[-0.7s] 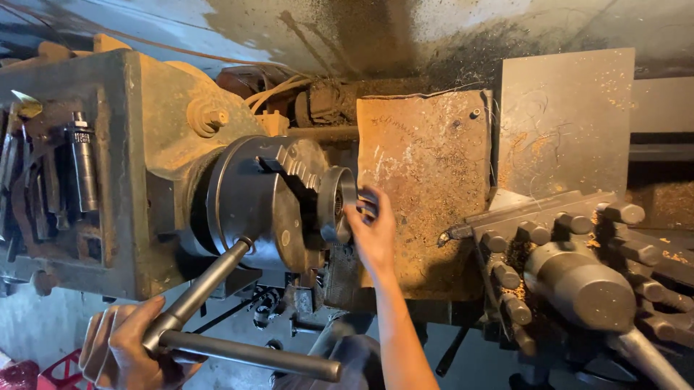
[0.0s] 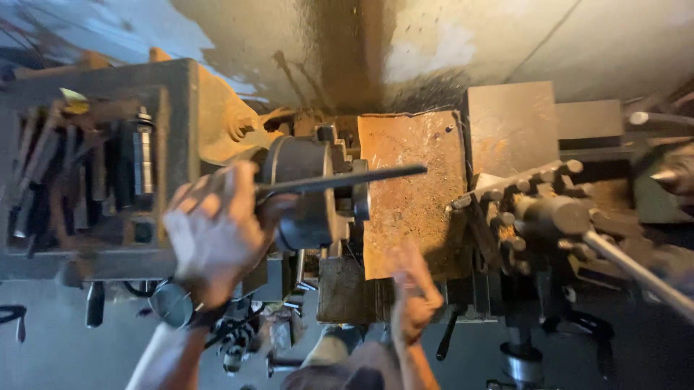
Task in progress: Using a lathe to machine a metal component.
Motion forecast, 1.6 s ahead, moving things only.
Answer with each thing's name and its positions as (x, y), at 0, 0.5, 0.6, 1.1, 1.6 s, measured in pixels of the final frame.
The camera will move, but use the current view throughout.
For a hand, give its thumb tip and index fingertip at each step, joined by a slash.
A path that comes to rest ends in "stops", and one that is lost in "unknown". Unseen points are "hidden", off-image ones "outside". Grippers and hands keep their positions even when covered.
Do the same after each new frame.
T-handle chuck key: (304, 185) (312, 151) (305, 148) (282, 131) (315, 152)
round lathe chuck: (304, 200) (298, 229) stops
left hand: (293, 195)/(249, 176) (293, 171)/(254, 122) (291, 173)/(250, 122) (283, 184)/(247, 161) (306, 172)/(271, 174)
right hand: (397, 269)/(398, 261) (458, 67)/(424, 43) (451, 65)/(422, 45) outside (385, 191)/(403, 170)

